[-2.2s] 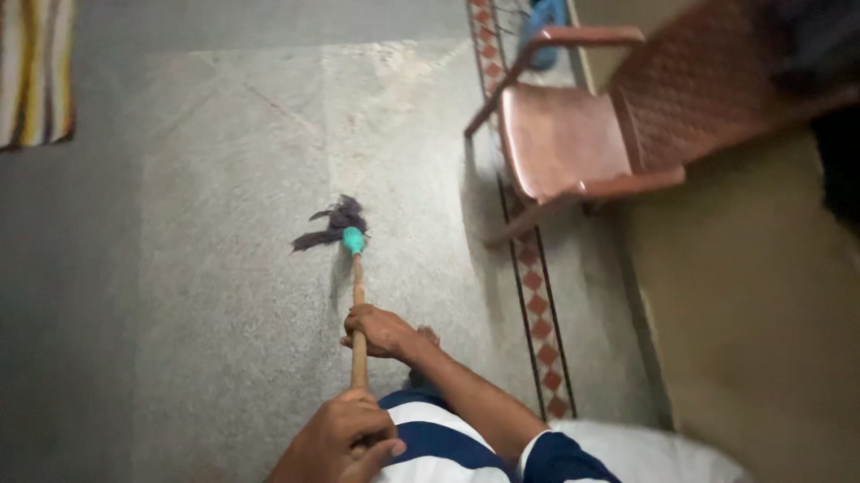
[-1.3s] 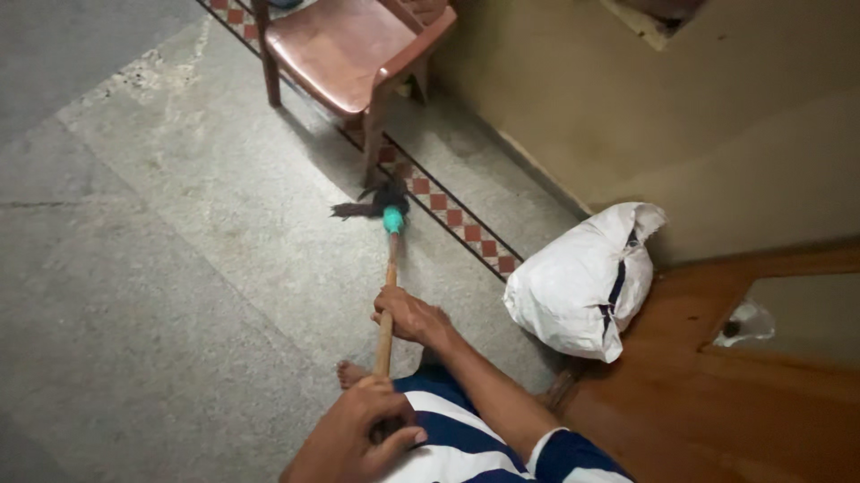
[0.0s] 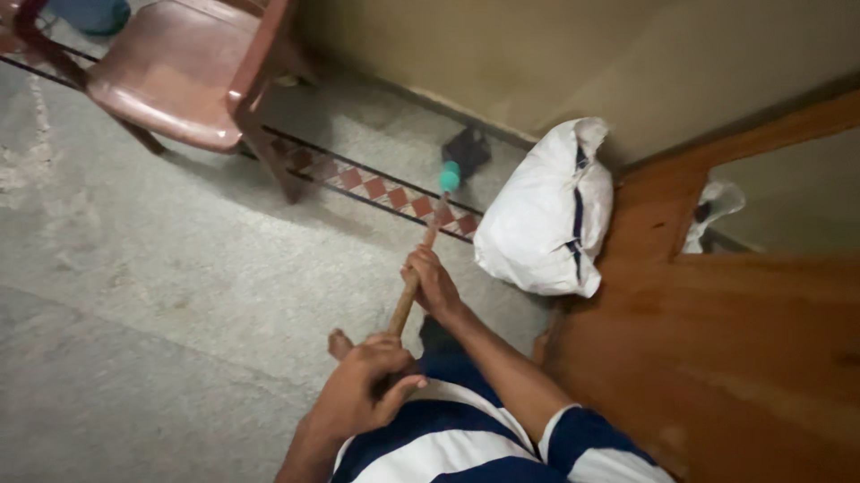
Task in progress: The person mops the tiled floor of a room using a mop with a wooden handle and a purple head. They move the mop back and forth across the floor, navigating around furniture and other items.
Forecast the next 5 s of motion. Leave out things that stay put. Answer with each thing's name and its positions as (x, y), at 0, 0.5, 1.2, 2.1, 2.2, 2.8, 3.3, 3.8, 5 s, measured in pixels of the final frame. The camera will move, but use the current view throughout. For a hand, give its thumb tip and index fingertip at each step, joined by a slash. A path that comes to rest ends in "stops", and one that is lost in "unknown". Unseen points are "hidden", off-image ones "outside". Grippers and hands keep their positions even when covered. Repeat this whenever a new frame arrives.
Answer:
wooden-handled mop with purple head: (434, 225) (356, 240) (448, 321) (426, 373) (470, 385) (592, 432) (516, 420) (372, 413) outside
left hand: (424, 383)/(397, 383) (409, 416)/(378, 417) outside outside outside outside outside outside outside
right hand: (401, 268)/(408, 266) (345, 287)/(354, 286) (417, 353)/(424, 356) (402, 406)/(407, 403) (432, 409)/(439, 407) (540, 440)/(548, 446) (472, 419)/(481, 423) (360, 449)/(369, 443) outside

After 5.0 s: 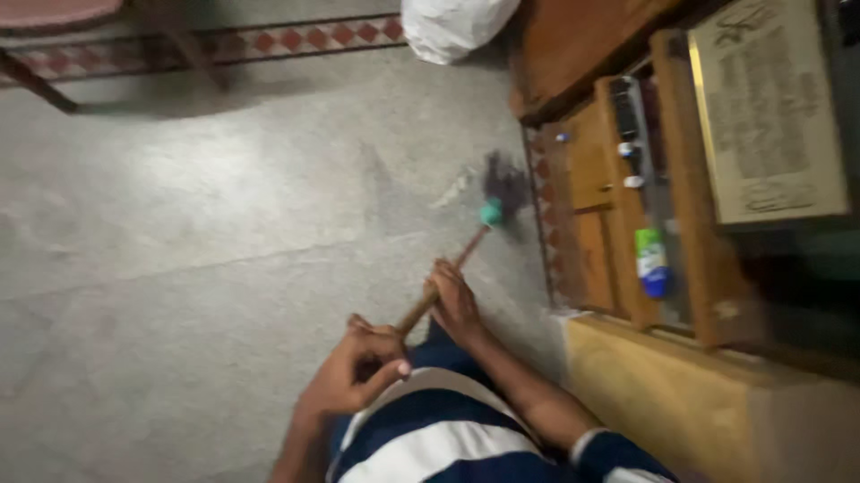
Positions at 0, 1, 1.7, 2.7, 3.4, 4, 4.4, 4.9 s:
wooden-handled mop with purple head: (469, 250) (252, 240) (375, 215) (263, 239) (435, 248) (322, 277) (172, 303) (49, 299)
left hand: (411, 369)/(400, 376) (314, 383)/(303, 388) (322, 348)/(301, 355) (361, 374)/(347, 377) (401, 384)/(388, 385) (311, 458)/(286, 462) (211, 472)/(197, 478) (96, 469)/(89, 477)
right hand: (425, 286)/(432, 277) (274, 305)/(280, 296) (360, 264)/(368, 263) (289, 303)/(293, 294) (410, 291)/(417, 290) (321, 321)/(331, 321) (213, 348)/(224, 341) (127, 346)/(135, 336)

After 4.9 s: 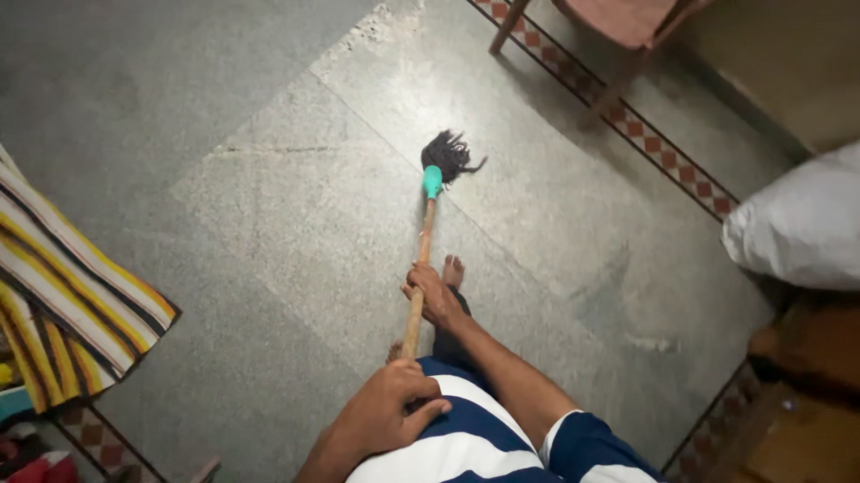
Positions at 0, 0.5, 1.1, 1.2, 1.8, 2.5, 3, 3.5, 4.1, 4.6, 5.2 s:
wooden-handled mop with purple head: (426, 236) (458, 201) (450, 135) (420, 113) outside outside outside outside outside outside outside
left hand: (448, 410)/(432, 409) (460, 361)/(450, 355) (437, 241)/(427, 248) (429, 230)/(410, 240) (315, 78)/(304, 106) outside outside outside outside outside outside
right hand: (402, 288)/(411, 285) (429, 263)/(435, 259) (418, 190)/(426, 193) (395, 179)/(403, 178) (267, 100)/(268, 79) outside outside outside outside outside outside

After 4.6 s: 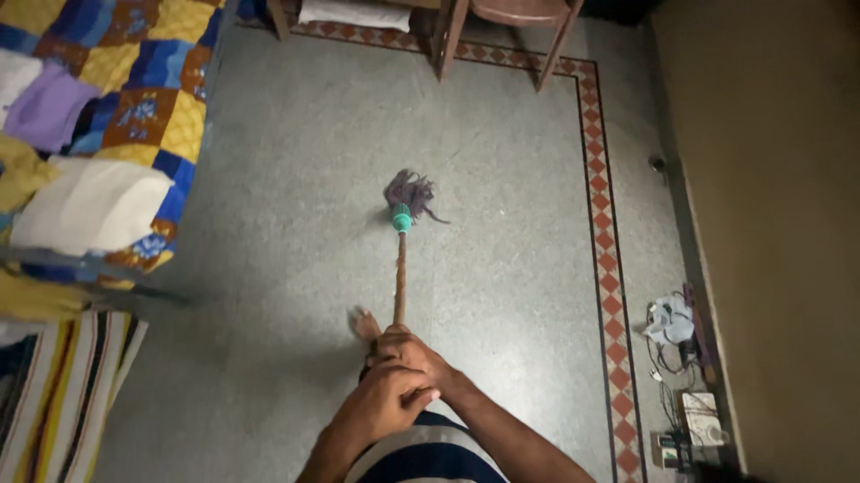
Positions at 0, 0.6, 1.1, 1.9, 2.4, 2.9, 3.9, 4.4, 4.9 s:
wooden-handled mop with purple head: (400, 272) (393, 155) (382, 81) (431, 12) outside outside (417, 16) (326, 1) (255, 37)
left hand: (438, 396)/(420, 396) (417, 242)/(399, 245) (343, 117)/(335, 133) outside/(409, 34) outside (286, 5)/(267, 1) (361, 40)/(352, 33) (316, 38)/(307, 57) (229, 29)/(224, 62)
right hand: (377, 376)/(378, 367) (369, 242)/(374, 236) (355, 151)/(352, 143) (409, 85)/(410, 91) (309, 27)/(312, 28) (242, 34)/(248, 39) (345, 70)/(352, 68) (303, 91)/(309, 87) (254, 128)/(257, 122)

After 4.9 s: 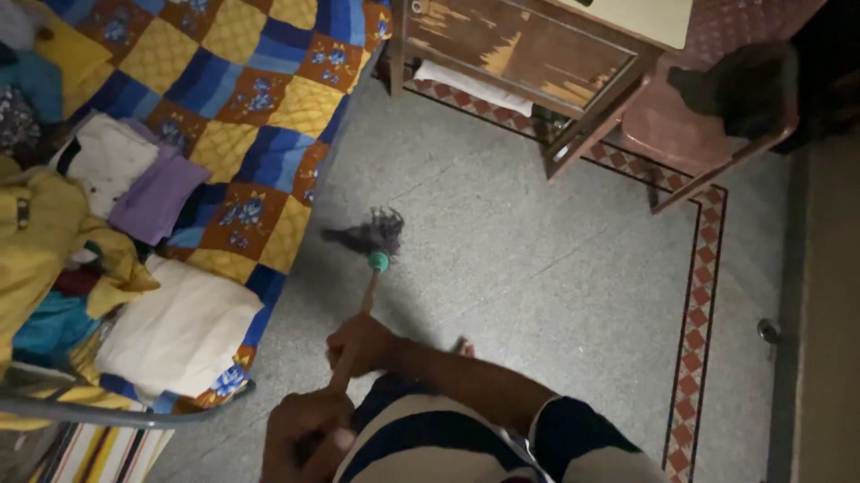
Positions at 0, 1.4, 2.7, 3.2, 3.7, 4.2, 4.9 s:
wooden-handled mop with purple head: (368, 298) (424, 427) outside outside outside outside outside
left hand: (352, 435)/(332, 441) outside outside outside outside outside outside
right hand: (337, 369)/(342, 358) outside/(383, 480) outside outside outside outside outside

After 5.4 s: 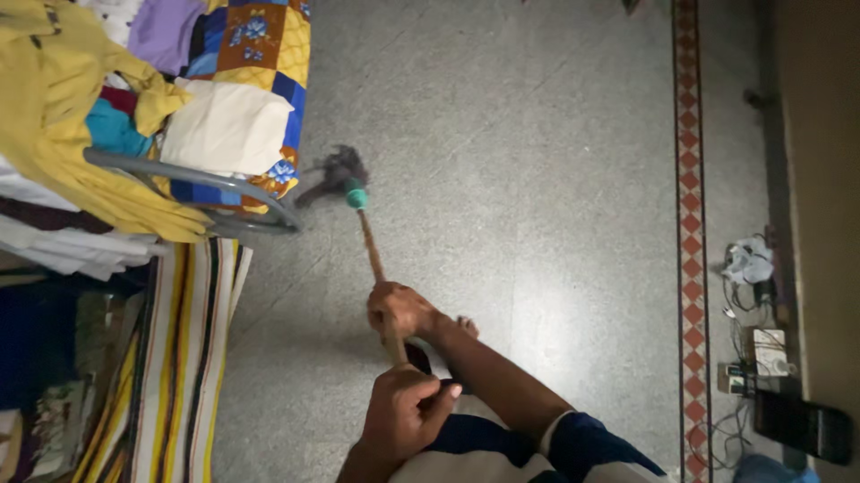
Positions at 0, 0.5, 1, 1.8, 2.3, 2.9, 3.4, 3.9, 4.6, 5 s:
wooden-handled mop with purple head: (372, 250) (543, 301) (486, 325) (381, 383) (520, 437) (454, 449) (343, 478) outside outside (671, 432)
left hand: (457, 389)/(424, 408) (550, 437)/(515, 437) (500, 477)/outside outside outside outside outside outside outside outside
right hand: (377, 325)/(383, 322) (492, 343)/(502, 348) (434, 365)/(447, 371) (382, 429)/(387, 429) (473, 448)/(483, 457) (415, 469)/(424, 472) outside outside outside (586, 460)/(598, 466)

